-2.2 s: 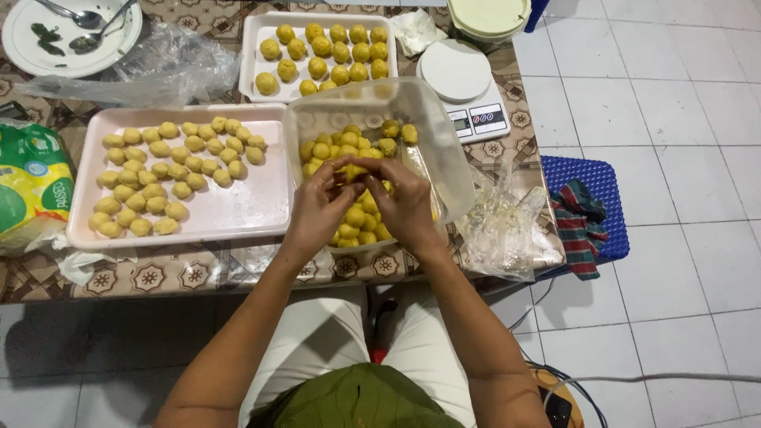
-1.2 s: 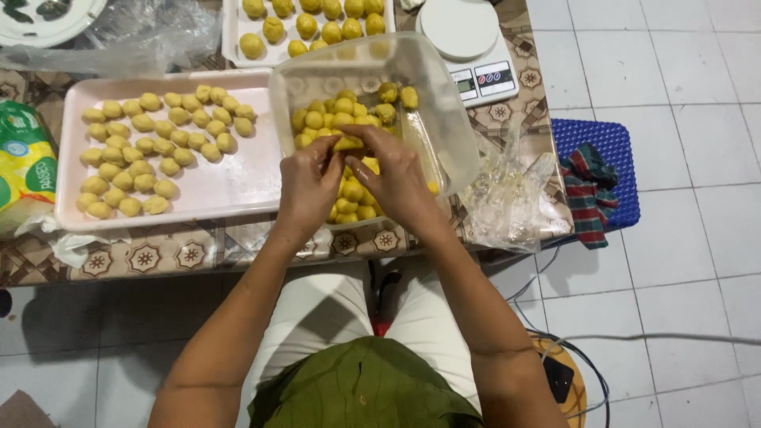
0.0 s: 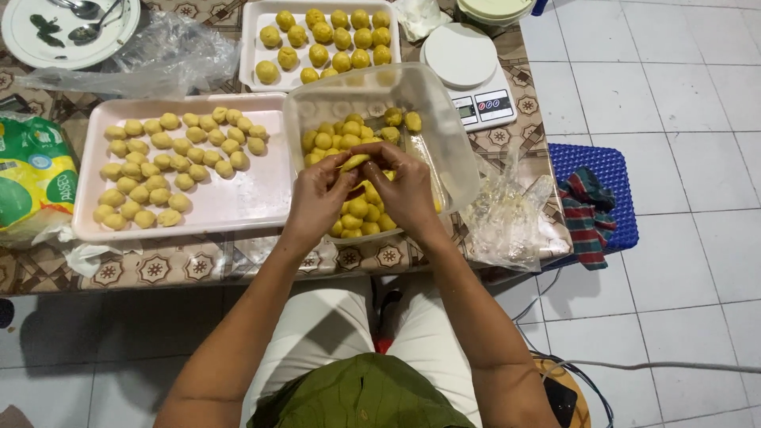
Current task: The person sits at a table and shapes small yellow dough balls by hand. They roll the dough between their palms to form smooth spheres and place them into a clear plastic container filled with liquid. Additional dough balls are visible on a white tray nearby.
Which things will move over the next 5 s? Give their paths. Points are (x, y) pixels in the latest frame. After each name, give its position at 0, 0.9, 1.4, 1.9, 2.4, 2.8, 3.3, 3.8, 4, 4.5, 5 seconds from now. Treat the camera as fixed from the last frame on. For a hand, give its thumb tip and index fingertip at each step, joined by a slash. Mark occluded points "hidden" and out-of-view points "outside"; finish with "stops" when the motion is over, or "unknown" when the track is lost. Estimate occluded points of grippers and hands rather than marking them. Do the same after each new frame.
yellow dough piece: (354, 162) (352, 168) (344, 175) (347, 174) (350, 168) (353, 168) (349, 172) (352, 169) (344, 172) (341, 165) (348, 176)
left hand: (362, 166)/(363, 150) (358, 184)/(361, 164) (349, 185)/(352, 170) (343, 180)/(352, 171) (342, 178)/(352, 165) (341, 178)/(349, 167) (349, 183)/(359, 170) (347, 174)/(353, 164) (338, 181)/(347, 178) (350, 170)/(359, 167) (343, 187)/(349, 187)
right hand: (369, 165)/(351, 150) (366, 173)/(353, 156) (360, 179)/(335, 159) (358, 179)/(341, 153) (366, 173)/(351, 157) (368, 170)/(354, 154) (366, 175)/(349, 152) (356, 179)/(347, 155) (354, 175)/(343, 161) (357, 159)/(349, 147) (359, 175)/(342, 162)

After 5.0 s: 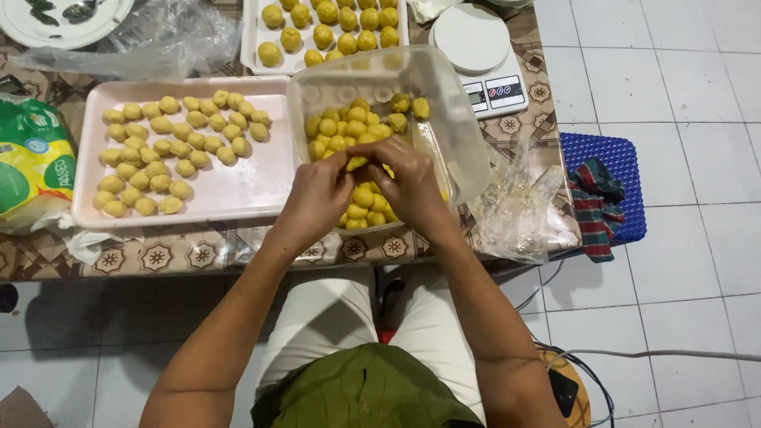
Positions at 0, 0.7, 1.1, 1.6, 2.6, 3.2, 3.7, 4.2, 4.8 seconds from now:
yellow dough piece: (356, 163) (350, 161) (351, 162) (339, 154) (333, 163) (328, 165) (333, 162) (333, 153) (328, 146)
left hand: (351, 174)/(357, 175) (355, 171)/(361, 156) (341, 166)/(358, 158) (333, 159)/(348, 146) (329, 159)/(340, 178) (327, 173)/(330, 172) (322, 166)/(334, 164) (339, 159)/(350, 148) (329, 149)/(341, 147)
right hand: (368, 162)/(350, 149) (364, 162)/(349, 145) (361, 176)/(346, 141) (360, 153)/(341, 143) (340, 167)/(331, 149) (333, 169)/(323, 149) (336, 172)/(326, 147) (352, 147)/(335, 133) (341, 153)/(337, 134)

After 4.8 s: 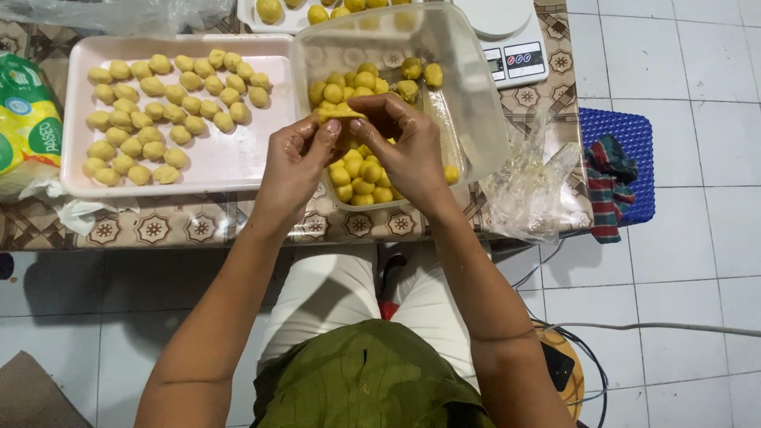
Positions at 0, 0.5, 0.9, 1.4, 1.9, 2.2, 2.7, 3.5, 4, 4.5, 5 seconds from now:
yellow dough piece: (338, 114) (321, 125) (311, 131) (291, 150) (248, 221) (235, 234) (211, 243) (178, 231) (174, 215) (164, 202) (194, 194)
pale yellow filling ball: (194, 124) (194, 124) (194, 124) (194, 124) (194, 124) (194, 124) (194, 124) (194, 124) (194, 139) (177, 199) (205, 197)
left hand: (339, 118)/(351, 116) (318, 118)/(332, 113) (301, 130)/(310, 118) (290, 140)/(307, 126) (256, 225)/(261, 203) (241, 232)/(246, 218) (201, 229)/(221, 226) (171, 226)/(182, 222) (183, 225)/(181, 208) (163, 208)/(170, 184) (191, 200)/(193, 165)
right hand: (352, 122)/(347, 101) (330, 136)/(325, 110) (325, 129)/(317, 115) (291, 151)/(293, 131) (242, 212)/(239, 202) (229, 223)/(221, 215) (205, 230)/(203, 223) (218, 137)/(188, 113) (195, 148)/(182, 130) (176, 216)/(177, 195) (223, 184)/(212, 150)

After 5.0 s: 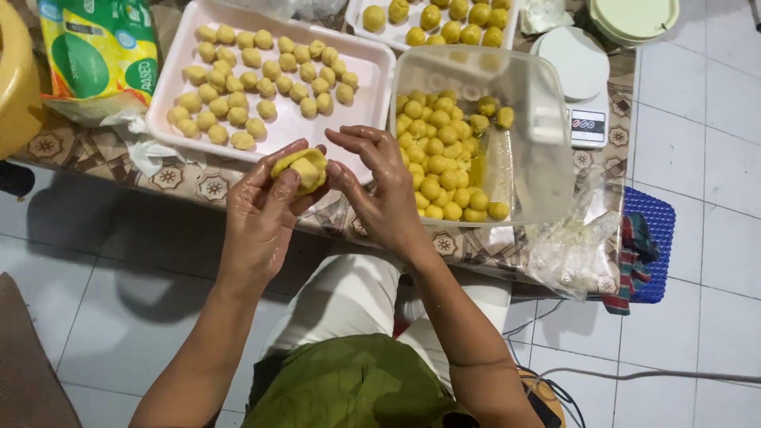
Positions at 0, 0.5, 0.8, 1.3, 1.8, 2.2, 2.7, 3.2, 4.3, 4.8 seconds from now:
yellow dough piece: (300, 169) (337, 169) (356, 167) (365, 162) (366, 161) (367, 158) (364, 152) (367, 155) (403, 162) (400, 172)
pale yellow filling ball: (304, 174) (345, 176) (360, 171) (367, 166) hidden hidden hidden hidden hidden hidden
left hand: (296, 173)/(302, 142) (344, 185)/(343, 146) (363, 176)/(360, 144) (372, 171)/(370, 138) (365, 168)/(368, 136) (364, 159)/(370, 140) (366, 154)/(366, 132) (367, 157)/(370, 132) (396, 171)/(401, 128) (399, 176)/(410, 148)
right hand: (331, 167)/(330, 133) (358, 166)/(355, 152) (377, 161)/(373, 157) (382, 171)/(381, 162) (370, 185)/(366, 179) (378, 175)/(395, 153) (372, 175)/(378, 172) (375, 180)/(379, 176) (430, 164)/(430, 148) (411, 165)/(407, 155)

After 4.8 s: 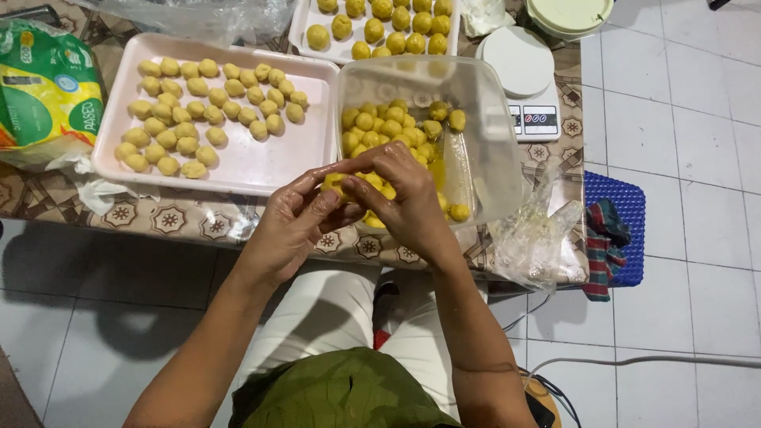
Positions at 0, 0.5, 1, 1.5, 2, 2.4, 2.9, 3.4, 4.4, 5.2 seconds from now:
left hand: (338, 191)/(349, 161) (330, 182)/(347, 166) (333, 191)/(349, 158) (332, 189)/(355, 161) (333, 194)/(360, 178) (327, 189)/(358, 180) (327, 195)/(343, 165) (337, 195)/(344, 159) (323, 184)/(344, 167) (329, 185)/(350, 172)
right hand: (345, 180)/(339, 170) (341, 201)/(339, 191) (349, 207)/(354, 189) (359, 188)/(356, 170) (348, 212)/(344, 181) (346, 214)/(340, 194) (345, 197)/(357, 172) (345, 191)/(348, 185) (346, 194)/(351, 185) (345, 193)/(358, 164)

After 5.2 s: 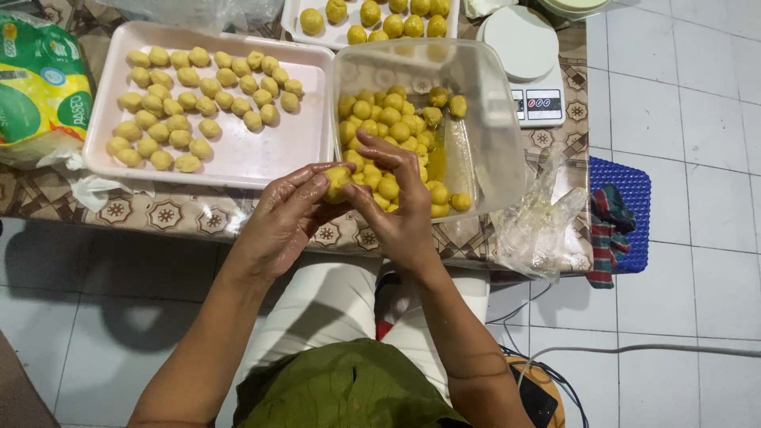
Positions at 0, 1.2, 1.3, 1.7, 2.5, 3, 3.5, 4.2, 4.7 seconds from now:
yellow dough piece: (337, 184) (339, 186) (337, 185) (341, 176) (349, 174) (357, 190) (356, 187) (355, 178) (357, 180)
left hand: (326, 178)/(348, 163) (331, 172)/(356, 161) (331, 172)/(356, 161) (324, 166)/(353, 157) (342, 166)/(362, 149) (346, 174)/(373, 172) (342, 169)/(368, 169) (340, 172)/(363, 160) (340, 169)/(364, 155)
right hand: (343, 185)/(356, 155) (347, 194)/(345, 166) (345, 193)/(344, 170) (351, 195)/(364, 168) (358, 190)/(365, 175) (361, 201)/(362, 178) (357, 203)/(371, 162) (358, 198)/(381, 148) (370, 172)/(372, 136)

